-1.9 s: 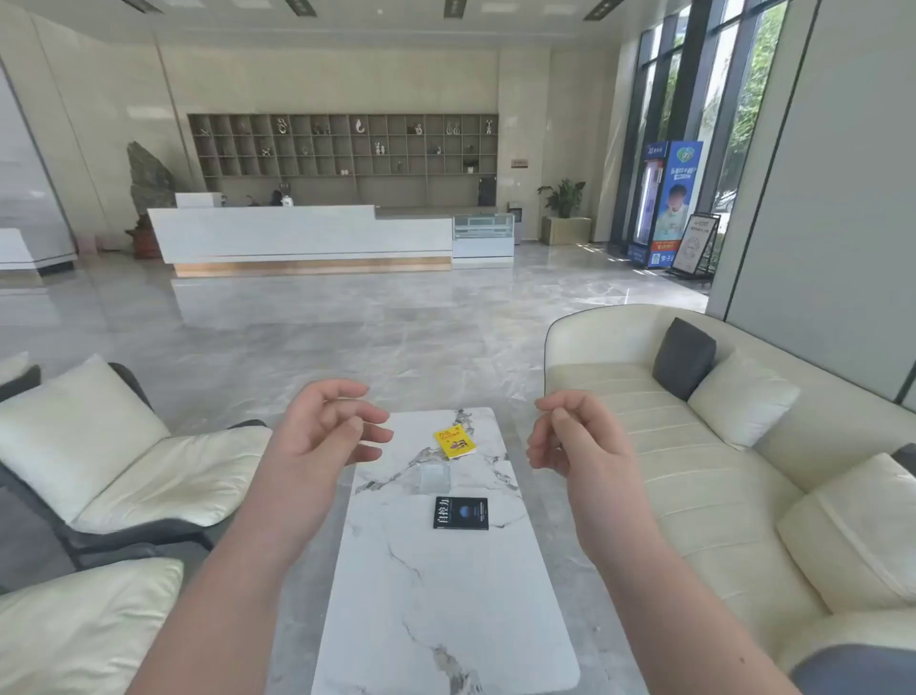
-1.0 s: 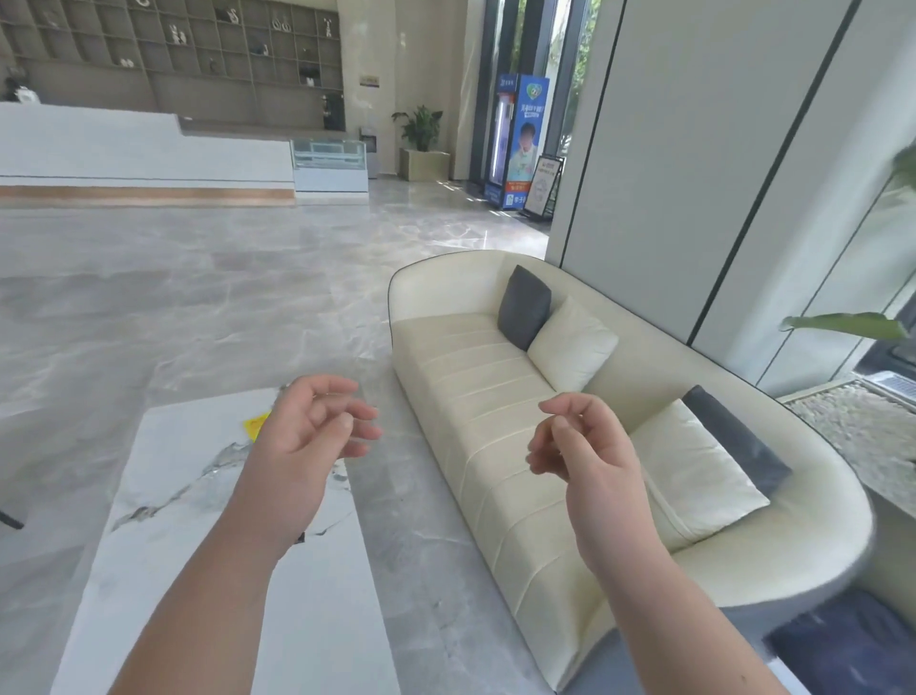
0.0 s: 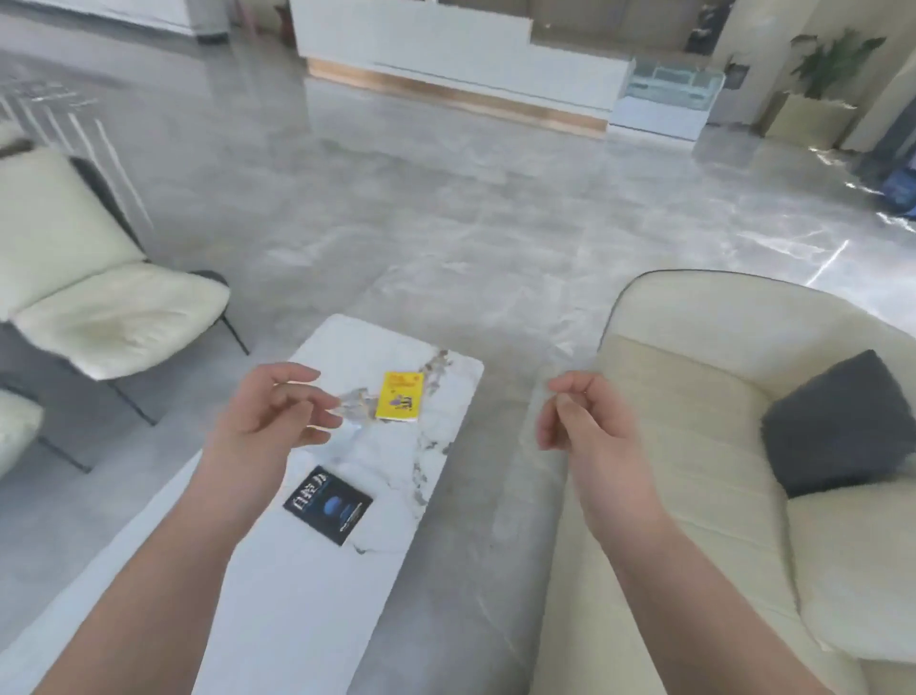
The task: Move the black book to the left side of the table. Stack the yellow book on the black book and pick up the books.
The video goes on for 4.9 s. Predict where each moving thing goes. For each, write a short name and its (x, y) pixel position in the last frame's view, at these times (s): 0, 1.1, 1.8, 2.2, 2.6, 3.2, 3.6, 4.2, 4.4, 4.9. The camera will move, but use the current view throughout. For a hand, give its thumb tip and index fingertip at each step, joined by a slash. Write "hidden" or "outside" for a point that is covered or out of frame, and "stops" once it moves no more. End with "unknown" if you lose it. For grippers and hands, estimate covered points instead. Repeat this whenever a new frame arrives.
black book: (328, 504) (328, 504) (328, 504) (328, 504) (328, 504) (328, 504) (311, 509) (286, 516) (260, 497) (111, 299)
yellow book: (401, 396) (401, 396) (401, 396) (401, 396) (404, 391) (354, 404) (316, 499) (326, 505) (305, 490) (179, 351)
left hand: (297, 416)/(318, 384) (305, 511)/(292, 497) (317, 507)/(309, 502) (370, 404)/(370, 391) (386, 397)/(384, 393) (344, 413)/(347, 406) (306, 511)/(299, 514) (315, 520)/(312, 523) (291, 507)/(288, 504) (174, 375)/(168, 359)
right hand: (562, 406)/(546, 392) (348, 468)/(343, 466) (361, 465)/(350, 464) (422, 405)/(417, 399) (416, 396)/(422, 391) (374, 398)/(373, 392) (334, 479)/(334, 475) (330, 493)/(337, 491) (312, 479)/(316, 474) (229, 331)/(208, 329)

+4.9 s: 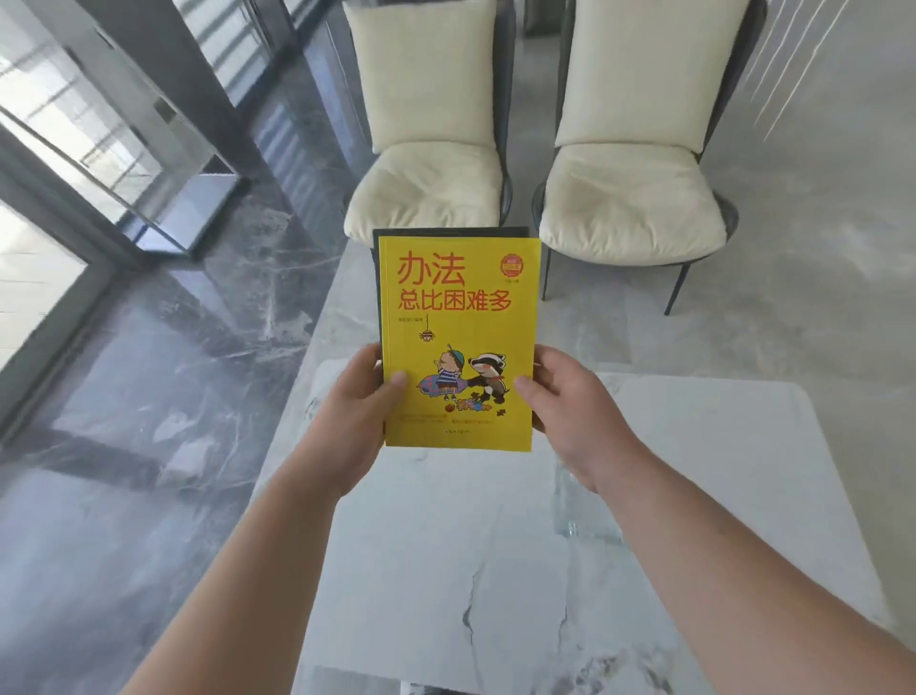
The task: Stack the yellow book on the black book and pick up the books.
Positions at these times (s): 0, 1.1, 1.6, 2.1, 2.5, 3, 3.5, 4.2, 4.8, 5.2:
black book: (451, 232) hidden outside outside outside outside outside outside outside outside
yellow book: (458, 344) hidden outside outside outside outside outside outside outside outside

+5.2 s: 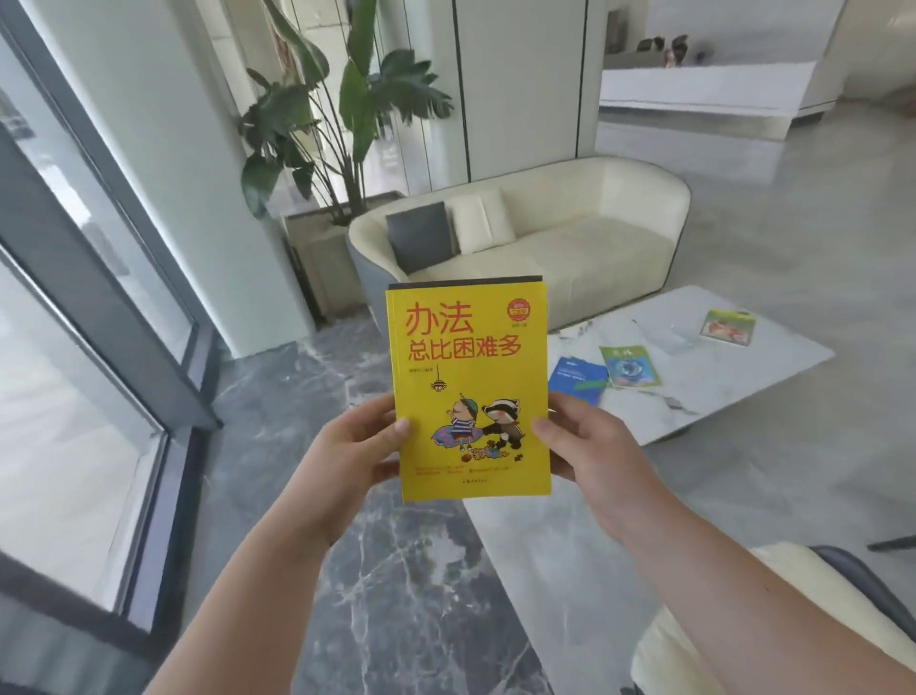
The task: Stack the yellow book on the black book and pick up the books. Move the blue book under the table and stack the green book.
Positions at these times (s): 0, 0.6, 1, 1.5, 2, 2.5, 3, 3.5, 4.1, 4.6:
black book: (465, 282) (498, 215) (541, 248) (551, 312) (544, 357) (542, 362) (543, 370) stops
yellow book: (471, 393) (476, 250) (513, 260) (529, 309) (526, 351) stops
blue booklet: (578, 381) (578, 381) (578, 381) (578, 381) (578, 381) (578, 381) (571, 367) (568, 360) (581, 337) (581, 337)
left hand: (406, 419)/(425, 395) (442, 248)/(455, 242) (490, 255)/(499, 252) (514, 305)/(519, 305) (514, 348)/(518, 346) (514, 352)/(509, 351) (553, 372)/(558, 368) (544, 386)/(555, 382) (553, 376)/(560, 378) (573, 355)/(578, 355)
right hand: (537, 420)/(518, 398) (496, 269)/(494, 261) (523, 272)/(524, 271) (532, 320)/(530, 310) (529, 361)/(526, 354) (530, 366)/(529, 365) (590, 391)/(598, 394) (559, 404)/(563, 399) (589, 390)/(592, 389) (612, 373)/(612, 374)

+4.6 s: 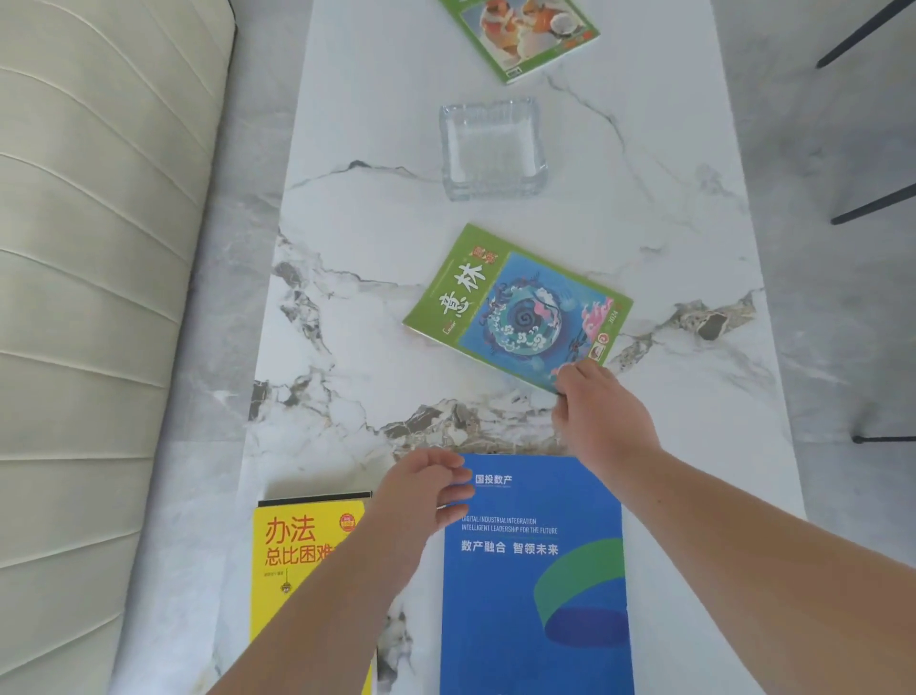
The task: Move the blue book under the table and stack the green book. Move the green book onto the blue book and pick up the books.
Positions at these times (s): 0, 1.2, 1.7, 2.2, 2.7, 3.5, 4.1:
green magazine with blue picture: (518, 312) (530, 594) (527, 607) (559, 618) stops
left hand: (443, 478)/(462, 466) (455, 603)/(458, 582) (432, 618)/(433, 593) unknown
right hand: (567, 395)/(566, 394) (604, 679)/(616, 638) (608, 677)/(626, 609) unknown

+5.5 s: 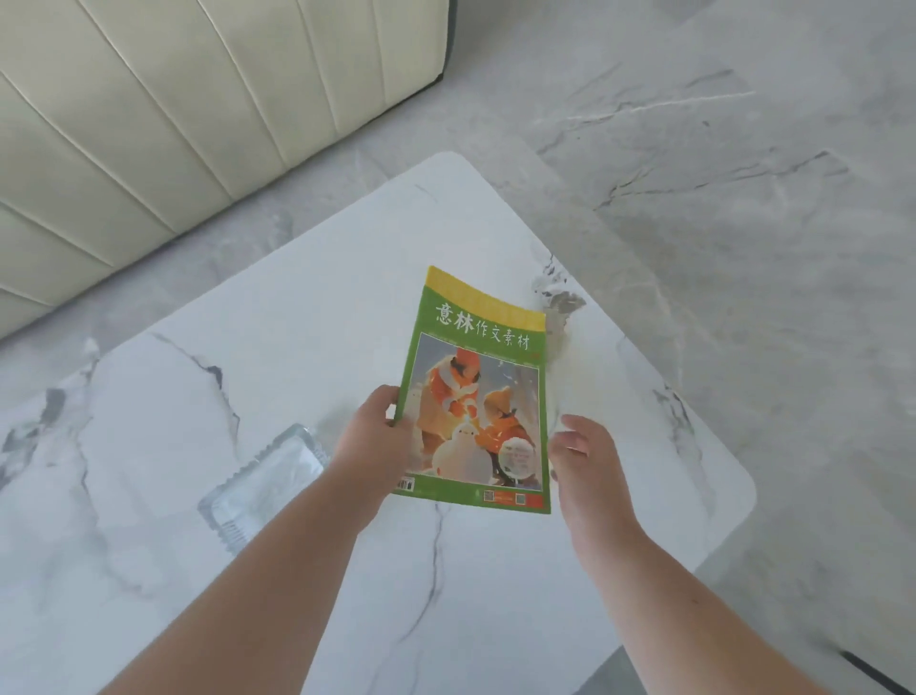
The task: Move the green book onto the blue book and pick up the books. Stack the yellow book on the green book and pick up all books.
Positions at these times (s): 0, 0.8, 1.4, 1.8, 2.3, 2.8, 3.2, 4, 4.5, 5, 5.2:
green magazine with orange snowman picture: (474, 394) hidden hidden hidden hidden hidden outside outside stops

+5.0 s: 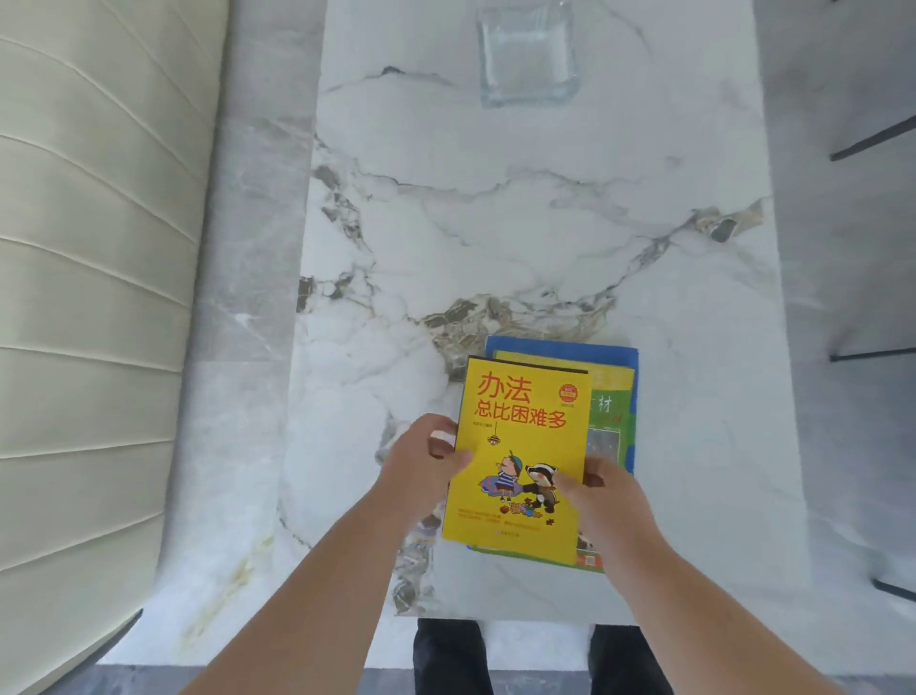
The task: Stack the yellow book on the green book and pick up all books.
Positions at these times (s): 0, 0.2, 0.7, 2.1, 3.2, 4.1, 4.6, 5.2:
black book: (528, 364) (551, 377) (535, 382) (508, 341) hidden hidden hidden hidden
yellow book: (518, 460) (557, 467) (557, 465) (557, 392) hidden hidden hidden hidden
blue booklet: (570, 351) (570, 351) (562, 350) (546, 306) hidden hidden hidden hidden
green magazine with orange snowman picture: (608, 408) (608, 408) (594, 367) (593, 353) hidden hidden hidden hidden
left hand: (467, 449)/(462, 436) (509, 451)/(498, 444) (518, 449)/(477, 435) (504, 389)/(489, 366) unknown
right hand: (555, 469)/(556, 463) (590, 476)/(590, 474) (588, 471)/(628, 463) (608, 395)/(603, 368) unknown

